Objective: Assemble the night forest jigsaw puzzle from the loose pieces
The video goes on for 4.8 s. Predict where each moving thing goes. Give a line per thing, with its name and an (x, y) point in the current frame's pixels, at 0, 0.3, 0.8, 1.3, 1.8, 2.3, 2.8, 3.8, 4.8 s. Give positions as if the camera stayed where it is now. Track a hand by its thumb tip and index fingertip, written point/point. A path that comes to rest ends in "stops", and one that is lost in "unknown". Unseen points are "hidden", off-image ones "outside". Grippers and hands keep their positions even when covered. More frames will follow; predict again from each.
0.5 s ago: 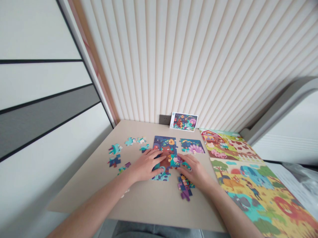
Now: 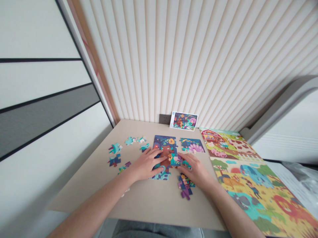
teal, pink and purple puzzle piece: (175, 159) (195, 150) (200, 159) (197, 162) (195, 168) stops
pink flower and teal puzzle piece: (186, 163) (186, 163) (186, 163) (188, 160) (193, 162) (197, 155) stops
left hand: (163, 169)/(167, 158) (163, 169)/(167, 158) (163, 169)/(168, 158) (162, 169)/(168, 158) (162, 168)/(168, 158) (162, 168)/(168, 158) (162, 169)/(168, 158) (162, 168)/(167, 158) (156, 159)/(161, 152)
right hand: (180, 167)/(177, 154) (198, 157)/(197, 147) (200, 162)/(198, 155) (192, 164)/(189, 159) (198, 167)/(193, 161) (200, 160)/(196, 154) (200, 160)/(195, 155) (196, 160)/(192, 156) (195, 173)/(192, 162)

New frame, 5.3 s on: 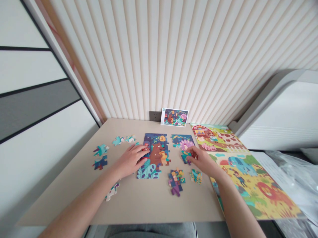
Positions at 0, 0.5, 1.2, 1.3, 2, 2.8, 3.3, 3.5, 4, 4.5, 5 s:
teal, pink and purple puzzle piece: (187, 157) (195, 145) (203, 148) (201, 147) (195, 150) (196, 152) (194, 152) (196, 152) (193, 148) (192, 148) (194, 145)
right hand: (188, 157)/(187, 153) (198, 144)/(201, 144) (204, 145)/(204, 142) (203, 146)/(202, 144) (199, 149)/(200, 150) (199, 150)/(199, 150) (196, 154)/(198, 149) (198, 150)/(200, 150) (196, 145)/(196, 144) (195, 145)/(192, 143) (198, 142)/(196, 142)

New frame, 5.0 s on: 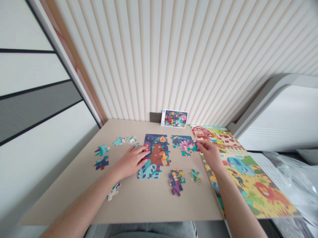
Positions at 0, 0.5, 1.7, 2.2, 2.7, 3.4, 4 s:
teal, pink and purple puzzle piece: (193, 146) (195, 144) (194, 144) (194, 144) (194, 144) (195, 140) (195, 137)
right hand: (197, 143)/(196, 142) (200, 142)/(199, 141) (199, 142)/(198, 141) (198, 142)/(198, 141) (198, 142)/(199, 139) (198, 143)/(198, 136) (197, 143)/(199, 136)

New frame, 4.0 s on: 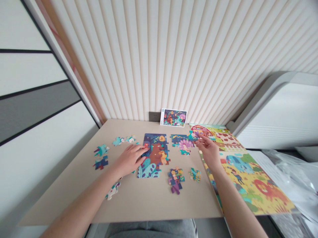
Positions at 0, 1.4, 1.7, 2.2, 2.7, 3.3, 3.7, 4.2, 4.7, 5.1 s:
teal, pink and purple puzzle piece: (194, 136) (186, 159) stops
purple and navy puzzle piece: (175, 186) (176, 187) (175, 187) (165, 199) (160, 199) (157, 201) (153, 198) stops
navy puzzle piece with orange stripes: (173, 177) (173, 177) (173, 177) (173, 177) (166, 189) (182, 192) (177, 195) stops
left hand: (145, 157)/(149, 150) (178, 199)/(181, 182) (176, 196)/(181, 189) (164, 207)/(169, 190) (157, 206)/(161, 187) (155, 206)/(160, 193) (143, 204)/(150, 192) (128, 199)/(135, 189) (112, 191)/(111, 176) (113, 187)/(114, 174)
right hand: (196, 141)/(198, 134) (192, 164)/(187, 157) (192, 165)/(189, 160) (185, 187)/(178, 182) (174, 199)/(165, 187) (189, 202)/(183, 193) (192, 194)/(185, 185) (214, 185)/(212, 177) (205, 184)/(202, 176) (187, 190)/(182, 184)

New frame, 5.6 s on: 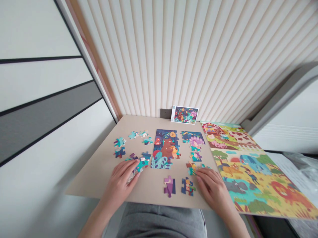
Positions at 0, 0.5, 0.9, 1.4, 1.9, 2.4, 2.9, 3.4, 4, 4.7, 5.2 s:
navy puzzle piece with orange stripes: (188, 186) (188, 186) (188, 186) (188, 186) (188, 187) (183, 180) (183, 173) stops
brown and teal puzzle piece with yellow leaves: (192, 168) (192, 168) (191, 168) (193, 169) (200, 171) stops
green and yellow leafy puzzle piece: (205, 168) (205, 168) (205, 168) (205, 168) (205, 168) (205, 168) hidden hidden hidden (212, 171) (211, 170)
right hand: (199, 180)/(195, 174) (173, 201)/(168, 190) (199, 180)/(193, 173) (201, 182)/(196, 174) (196, 197)/(192, 181) (188, 188)/(183, 179) (198, 164)/(195, 158) (196, 161)/(194, 154) (191, 168)/(188, 161) (214, 180)/(209, 173) (209, 184)/(203, 175)

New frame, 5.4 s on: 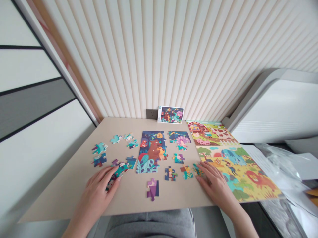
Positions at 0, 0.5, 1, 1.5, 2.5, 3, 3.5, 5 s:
left hand: (119, 179)/(118, 168) (119, 179)/(119, 168) (119, 179)/(119, 167) (119, 179)/(119, 167) (119, 179)/(119, 167) (119, 179)/(118, 168) (119, 179)/(119, 167) (192, 199)/(185, 174)
right hand: (200, 177)/(197, 166) (199, 177)/(195, 168) (197, 178)/(191, 173) (197, 179)/(190, 176) (198, 179)/(193, 172) (195, 175)/(188, 167) (196, 174)/(187, 167) (197, 176)/(190, 167)

